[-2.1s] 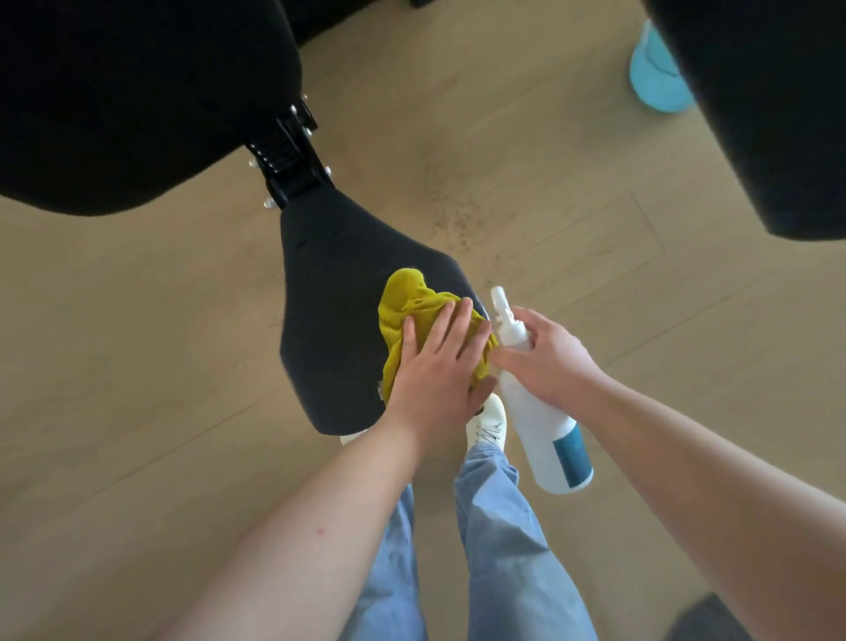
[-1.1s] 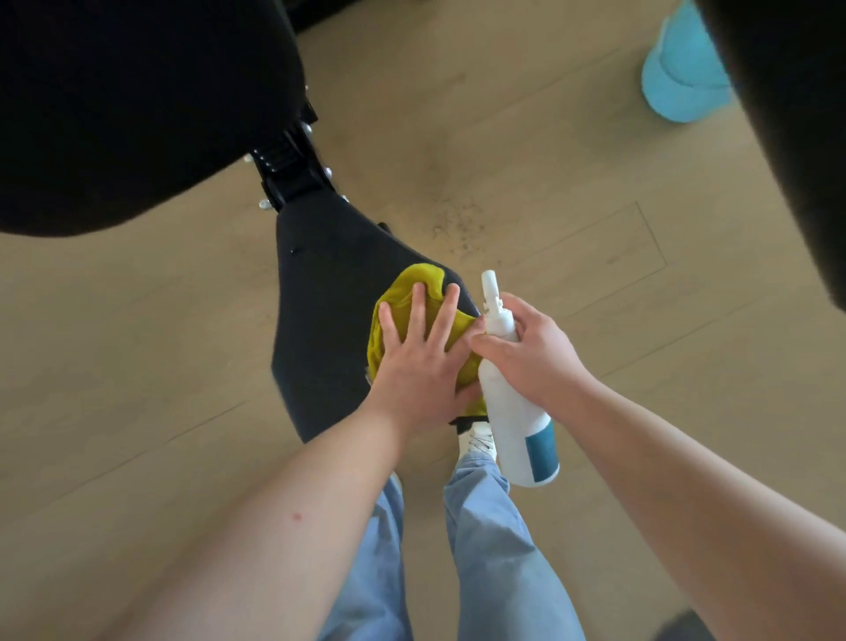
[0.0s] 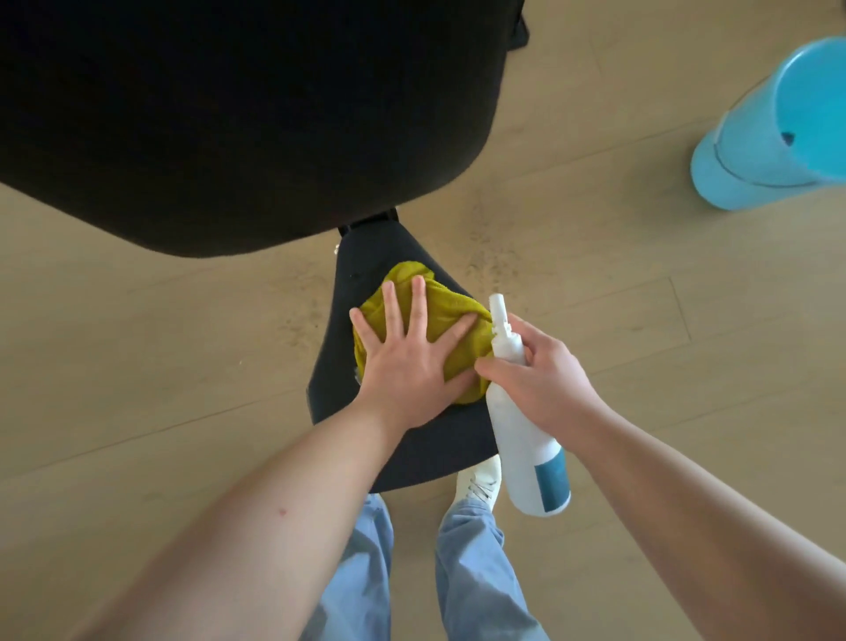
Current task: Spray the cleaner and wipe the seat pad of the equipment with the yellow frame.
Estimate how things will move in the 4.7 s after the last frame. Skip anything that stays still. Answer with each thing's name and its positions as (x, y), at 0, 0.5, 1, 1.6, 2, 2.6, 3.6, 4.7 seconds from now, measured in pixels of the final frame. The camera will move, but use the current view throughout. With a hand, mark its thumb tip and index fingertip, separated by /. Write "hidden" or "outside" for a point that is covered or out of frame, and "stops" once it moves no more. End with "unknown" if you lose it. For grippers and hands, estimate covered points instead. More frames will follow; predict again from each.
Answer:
yellow and gray cloth: (423, 330) (394, 227) (357, 268) (361, 352) (375, 385) (371, 254) (382, 418) (449, 381)
white spray bottle: (524, 420) (492, 400) (480, 528) (521, 544) (506, 499) (507, 466) (510, 500) (556, 499)
left hand: (481, 365)/(471, 307) (397, 221)/(365, 198) (334, 303)/(309, 261) (397, 411)/(395, 411) (448, 449)/(448, 396) (410, 243)/(399, 218) (435, 496)/(423, 485) (500, 472)/(511, 446)
right hand: (483, 361)/(482, 316) (440, 341)/(442, 328) (413, 452)/(422, 451) (453, 470)/(460, 461) (444, 431)/(453, 424) (454, 394)/(458, 378) (470, 429)/(473, 399) (510, 425)/(508, 383)

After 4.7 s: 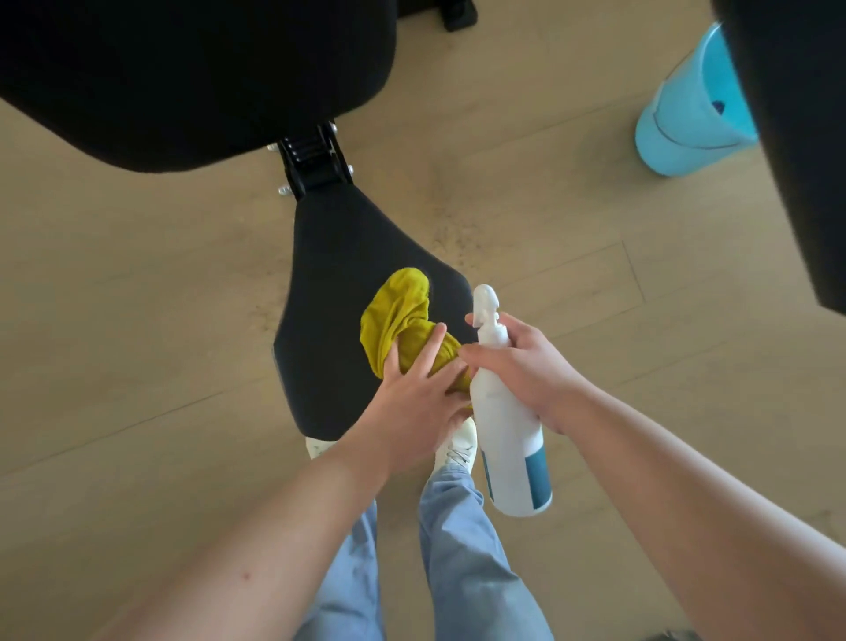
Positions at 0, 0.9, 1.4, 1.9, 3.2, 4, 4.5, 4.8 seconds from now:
yellow and gray cloth: (410, 330) (313, 359) (315, 190) (330, 292) (325, 277) (371, 296) (324, 216) (402, 247)
white spray bottle: (506, 415) (446, 413) (443, 380) (465, 386) (449, 415) (480, 406) (480, 379) (534, 383)
left hand: (462, 409)/(472, 386) (339, 385)/(325, 349) (327, 205)/(316, 188) (382, 333)/(380, 292) (340, 300)/(331, 268) (444, 317)/(448, 298) (398, 206)/(386, 221) (487, 287)/(471, 298)
right hand: (461, 352)/(460, 319) (389, 357)/(392, 322) (394, 329)/(397, 301) (416, 331)/(414, 295) (399, 352)/(407, 315) (435, 341)/(438, 333) (444, 317)/(446, 295) (500, 319)/(500, 312)

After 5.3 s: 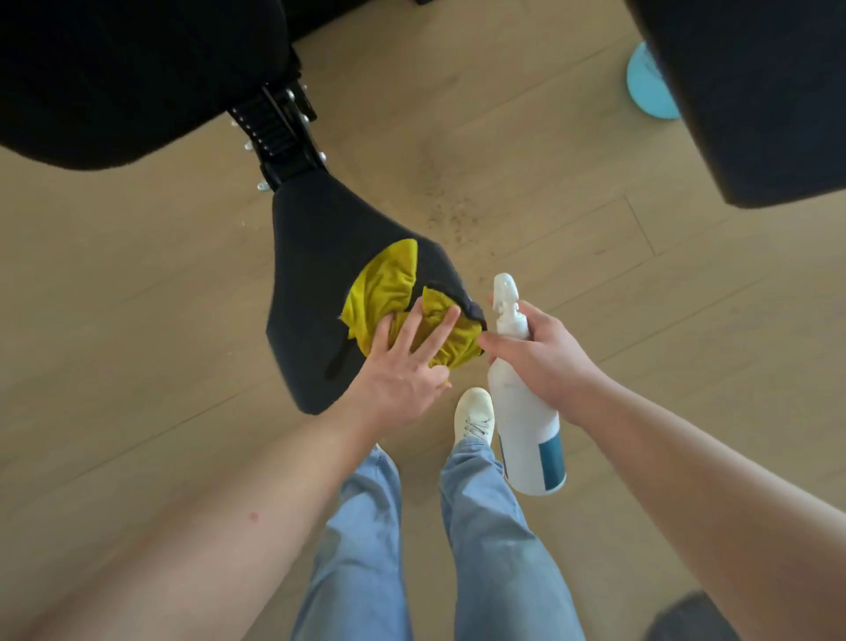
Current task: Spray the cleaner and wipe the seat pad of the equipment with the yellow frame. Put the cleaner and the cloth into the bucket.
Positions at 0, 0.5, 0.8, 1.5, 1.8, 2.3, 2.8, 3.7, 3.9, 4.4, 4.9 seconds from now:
yellow and gray cloth: (410, 304) (326, 369) (334, 361) (276, 332) (265, 240) (260, 205) (319, 229) (593, 415) (655, 417) outside outside
white spray bottle: (525, 397) (453, 390) (447, 393) (377, 380) (378, 357) (398, 336) (439, 330) (708, 477) (828, 437) outside outside
left hand: (444, 382)/(421, 385) (386, 416)/(373, 425) (390, 415)/(380, 419) (294, 346)/(275, 317) (277, 243)/(282, 243) (283, 199)/(266, 184) (379, 233)/(401, 246) (597, 447)/(604, 312) (655, 425)/(701, 286) outside outside
right hand: (481, 337)/(478, 317) (405, 338)/(401, 307) (395, 344)/(394, 313) (326, 338)/(329, 306) (327, 314)/(331, 287) (354, 286)/(356, 262) (396, 270)/(403, 247) (666, 444)/(664, 459) (831, 387)/(791, 449) outside outside

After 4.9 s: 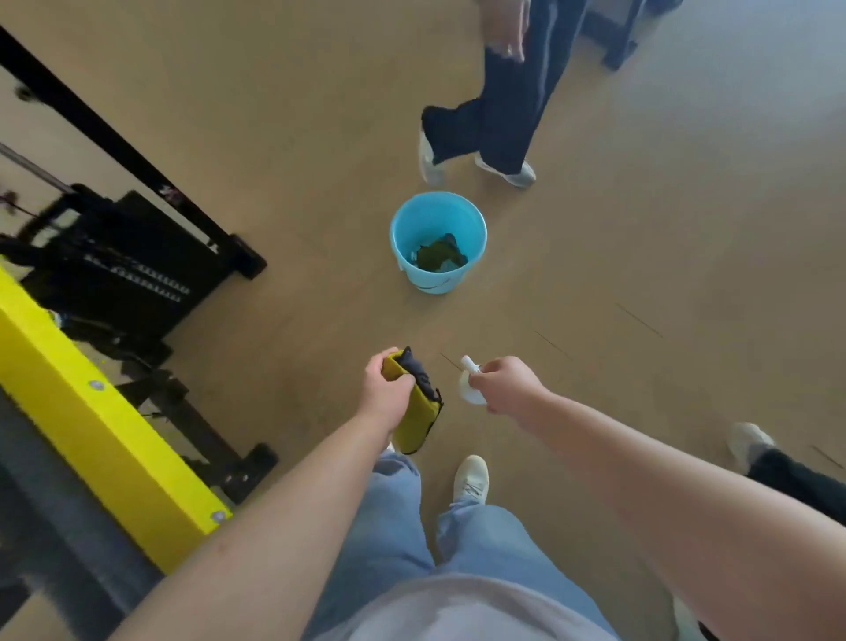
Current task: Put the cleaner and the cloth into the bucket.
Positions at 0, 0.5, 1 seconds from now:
yellow and gray cloth: (415, 400) (388, 288) (414, 294)
white spray bottle: (472, 383) (430, 301) (452, 309)
left hand: (408, 377)/(399, 349) (385, 277)/(378, 268) (411, 289)/(404, 279)
right hand: (480, 379)/(474, 388) (439, 301)/(436, 308) (452, 317)/(455, 318)

